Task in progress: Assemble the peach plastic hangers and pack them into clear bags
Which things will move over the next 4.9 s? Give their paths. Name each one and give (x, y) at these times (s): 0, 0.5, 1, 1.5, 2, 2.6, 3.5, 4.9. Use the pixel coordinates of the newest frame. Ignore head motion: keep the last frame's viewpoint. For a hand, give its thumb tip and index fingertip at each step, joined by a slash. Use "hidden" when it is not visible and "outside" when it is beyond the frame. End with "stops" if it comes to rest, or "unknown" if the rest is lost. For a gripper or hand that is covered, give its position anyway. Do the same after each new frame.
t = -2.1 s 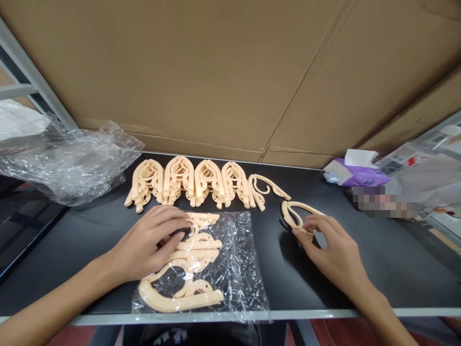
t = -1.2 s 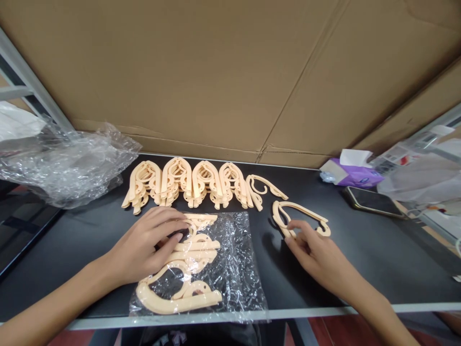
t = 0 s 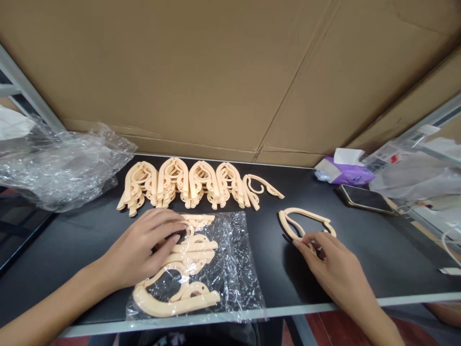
peach folding plastic hanger: (306, 229) (307, 230) (306, 227) (308, 230) (305, 231) (310, 237) (309, 239) (260, 250)
right hand: (298, 240)/(303, 245) (294, 240)/(301, 232) (304, 231)/(305, 224) (300, 242)/(303, 230) (302, 249)/(307, 227) (331, 251)/(323, 244) (316, 229)/(311, 221) (276, 266)/(269, 251)

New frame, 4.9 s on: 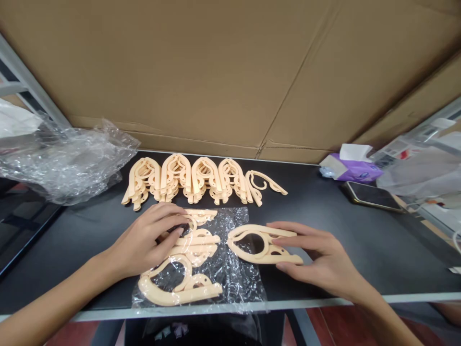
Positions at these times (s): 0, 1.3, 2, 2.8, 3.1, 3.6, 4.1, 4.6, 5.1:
peach folding plastic hanger: (262, 244) (211, 238) (208, 229) (194, 228) (188, 226) stops
peach folding plastic hanger: (264, 185) (264, 185) (264, 185) (264, 185) (264, 185) (264, 185) (267, 187) (281, 195) (267, 257)
left hand: (177, 229)/(192, 222) (179, 226)/(193, 224) (179, 225)/(192, 216) (185, 237)/(194, 214) (187, 239)/(196, 218) (188, 242)/(198, 220) (187, 242)/(199, 219) (188, 242)/(199, 219) (187, 237)/(199, 219)
right hand: (277, 260)/(271, 245) (238, 245)/(232, 233) (233, 234)/(232, 225) (219, 223)/(226, 212) (219, 225)/(222, 213) (240, 207)/(241, 203) (265, 200)/(268, 189) (283, 207)/(288, 194) (286, 276)/(282, 253)

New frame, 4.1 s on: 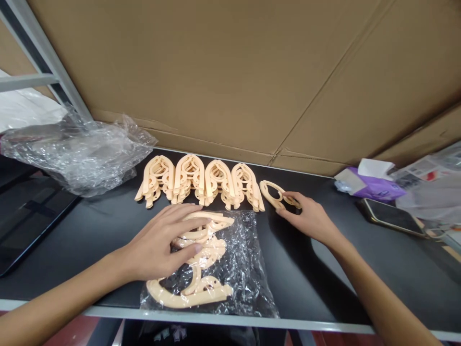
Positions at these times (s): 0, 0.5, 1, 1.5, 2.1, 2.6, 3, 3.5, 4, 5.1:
peach folding plastic hanger: (279, 196) (295, 206) (280, 271) (212, 276) (191, 282) (185, 286) hidden hidden hidden hidden
clear bag of peach hangers: (208, 264) (208, 264) (209, 263) (203, 273) (200, 273) (198, 271) (216, 265) (231, 276) (248, 274) (247, 240)
left hand: (198, 245)/(211, 223) (199, 245)/(212, 223) (199, 240)/(211, 223) (188, 221)/(205, 211) (190, 220)/(206, 212) (202, 250)/(215, 222) (224, 261)/(233, 230) (257, 258)/(257, 237) (261, 208)/(259, 203) (250, 189)/(242, 184)
right hand: (277, 209)/(280, 198) (297, 219)/(303, 206) (300, 294)/(297, 269) (236, 303)/(235, 268) (224, 311)/(232, 268) (230, 302)/(228, 254) (269, 259)/(268, 245) (285, 250)/(279, 256) (295, 230)/(290, 238) (320, 216)/(291, 206)

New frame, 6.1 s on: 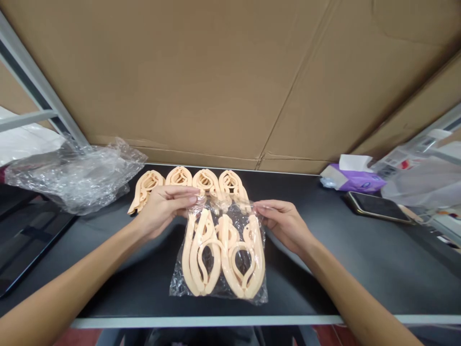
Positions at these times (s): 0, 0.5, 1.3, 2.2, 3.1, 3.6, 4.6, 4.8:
clear bag of peach hangers: (220, 247) (218, 260) (219, 272) (228, 267) (303, 229) (303, 210) stops
empty clear plastic bag: hidden hidden hidden hidden hidden (96, 166) (177, 164) (224, 216)
left hand: (199, 202)/(198, 193) (202, 215)/(198, 210) (215, 215)/(214, 200) (223, 222)/(220, 217) (222, 234)/(224, 225) (122, 184)/(120, 174) (182, 238)/(191, 235) (230, 266)/(230, 265)
right hand: (256, 210)/(254, 205) (252, 218)/(255, 213) (225, 244)/(239, 249) (249, 231)/(249, 235) (289, 217)/(291, 199) (283, 209)/(279, 192) (274, 197)/(258, 189) (252, 190)/(233, 187)

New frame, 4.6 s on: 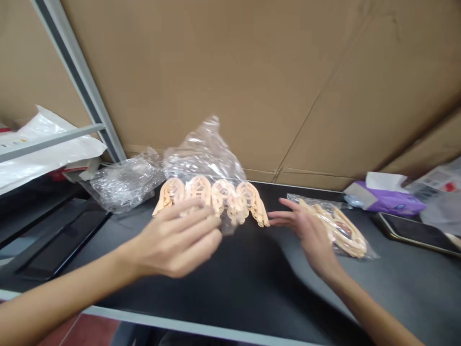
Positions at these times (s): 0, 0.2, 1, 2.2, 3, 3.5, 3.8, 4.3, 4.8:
empty clear plastic bag: (205, 173) (245, 225) (227, 293) (217, 254) (225, 256) (227, 266) (225, 263) (223, 271) (221, 273)
left hand: (207, 241)/(214, 240) (251, 275)/(250, 275) (206, 232)/(199, 243) (189, 233)/(185, 239) (196, 238)/(193, 248) (193, 244)/(190, 254) (192, 243)/(190, 254) (188, 246)/(189, 256) (183, 239)/(180, 246)
right hand: (296, 210)/(278, 201) (275, 202)/(254, 197) (245, 252)/(232, 230) (270, 238)/(271, 233) (225, 312)/(225, 302) (202, 322)/(194, 317) (200, 304)/(198, 304) (193, 341)/outside outside

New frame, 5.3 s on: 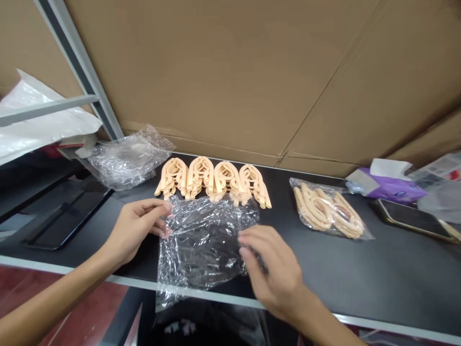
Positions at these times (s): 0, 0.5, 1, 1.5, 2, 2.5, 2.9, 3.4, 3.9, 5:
empty clear plastic bag: (207, 246) (198, 252) (189, 262) (201, 257) (193, 252) (197, 243) (197, 243) (197, 243) (198, 244) (185, 240)
peach folding plastic hanger: hidden (254, 181) (254, 181) (254, 181) (254, 181) (256, 180) (261, 179) (269, 180) (280, 180) (239, 234)
left hand: (175, 210)/(171, 211) (166, 210)/(165, 212) (173, 266)/(190, 221) (164, 284)/(186, 217) (152, 253)/(182, 218) (209, 250)/(228, 227) (232, 261)/(250, 239) (233, 252)/(246, 238) (234, 242)/(223, 238) (201, 242)/(204, 248)
right hand: (245, 255)/(234, 249) (254, 268)/(239, 273) (231, 278)/(226, 269) (243, 250)/(232, 247) (265, 189)/(257, 187) (254, 185)/(264, 175) (254, 189)/(262, 177) (264, 192)/(271, 175) (275, 192)/(280, 175) (251, 254)/(240, 232)

